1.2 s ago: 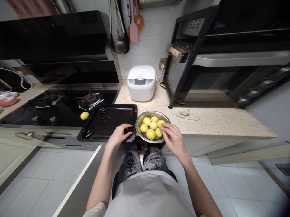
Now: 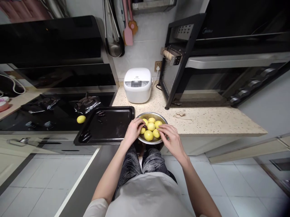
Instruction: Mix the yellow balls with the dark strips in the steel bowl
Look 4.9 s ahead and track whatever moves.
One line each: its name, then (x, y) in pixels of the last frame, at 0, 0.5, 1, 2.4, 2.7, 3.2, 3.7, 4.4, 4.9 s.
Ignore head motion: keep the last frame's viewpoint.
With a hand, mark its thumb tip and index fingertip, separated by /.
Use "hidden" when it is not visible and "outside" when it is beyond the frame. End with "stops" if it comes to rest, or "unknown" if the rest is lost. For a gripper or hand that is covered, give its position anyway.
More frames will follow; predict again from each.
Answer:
dark purple strip: (87, 139) (87, 139) (85, 134) (145, 130) stops
dark purple strip: (85, 136) (85, 136) hidden hidden hidden (88, 134) (109, 126) (156, 132) (154, 133)
dark purple strip: (82, 137) (82, 137) hidden hidden hidden (87, 136) (107, 129) (138, 132) (139, 133)
left hand: (143, 124)/(145, 125) (115, 126)/(118, 123) (84, 134)/(88, 130) (89, 136)/(93, 132) (87, 138)/(88, 132) (89, 136)/(89, 130) (115, 127)/(113, 126) (143, 133)/(143, 131) (142, 134)/(143, 132)

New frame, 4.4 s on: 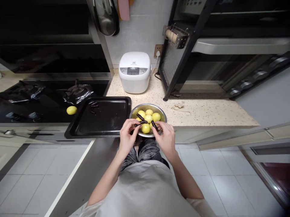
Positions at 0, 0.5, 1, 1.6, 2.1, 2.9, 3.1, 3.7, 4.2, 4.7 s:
dark purple strip: (154, 125) (152, 126) (153, 126) (157, 123) (160, 122) (160, 122) (159, 123) (157, 120) (158, 121) (154, 121)
dark purple strip: (135, 126) (136, 127) (140, 127) (153, 130) (152, 128) (152, 123) (154, 124) hidden hidden (149, 124)
left hand: (140, 126)/(141, 125) (139, 128)/(140, 126) (142, 129)/(143, 127) (153, 131)/(153, 129) (154, 130)/(155, 129) (152, 126)/(152, 124) (153, 127)/(152, 124) (154, 122)/(155, 122) (152, 126)/(152, 120) (96, 116)/(102, 110)
right hand: (152, 126)/(153, 125) (152, 125)/(153, 128) (153, 126)/(152, 128) (160, 122)/(158, 124) (159, 121)/(157, 122) (158, 122)/(156, 121) (158, 122)/(157, 123) (157, 121)/(155, 122) (158, 122)/(156, 122) (155, 121)/(155, 122)

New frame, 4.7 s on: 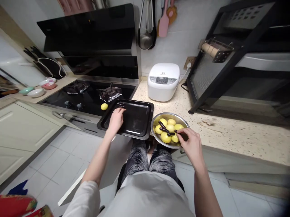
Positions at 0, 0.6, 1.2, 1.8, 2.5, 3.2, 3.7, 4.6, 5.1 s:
dark purple strip: (121, 112) (142, 110) (169, 121) stops
dark purple strip: (123, 106) (123, 106) (123, 106) (123, 106) (124, 104) (151, 117) (180, 123) (174, 123) (174, 123)
left hand: (123, 115)/(128, 111) (141, 112)/(145, 111) (165, 121)/(172, 123) (164, 121)/(171, 124) (124, 108)/(130, 106) (152, 118)/(152, 117) (169, 129)/(170, 125) (120, 109)/(122, 104) (122, 106)/(121, 105)
right hand: (178, 133)/(177, 134) (186, 134)/(184, 133) (181, 134)/(178, 134) (182, 135)/(178, 134) (181, 134)/(178, 133) (180, 132)/(176, 132) (181, 125)/(176, 123) (180, 132)/(175, 129) (185, 134)/(179, 132)

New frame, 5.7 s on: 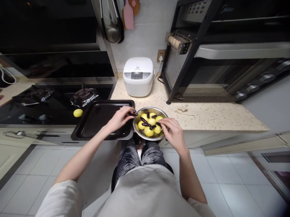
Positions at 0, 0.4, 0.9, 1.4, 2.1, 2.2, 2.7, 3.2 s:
dark purple strip: (135, 115) (147, 116) (144, 114) (137, 120) hidden hidden hidden hidden
left hand: (133, 117)/(132, 115) (147, 120)/(147, 120) (144, 119)/(142, 118) (137, 123)/(137, 124) (153, 122)/(154, 124) (156, 121)/(157, 123) (154, 121)/(157, 123) (153, 121)/(158, 122)
right hand: (163, 125)/(157, 124) (163, 125)/(158, 124) (151, 121)/(148, 119) (150, 122)/(148, 121) (165, 122)/(161, 123) (164, 123)/(161, 123) (160, 130)/(160, 130) (158, 134)/(159, 134)

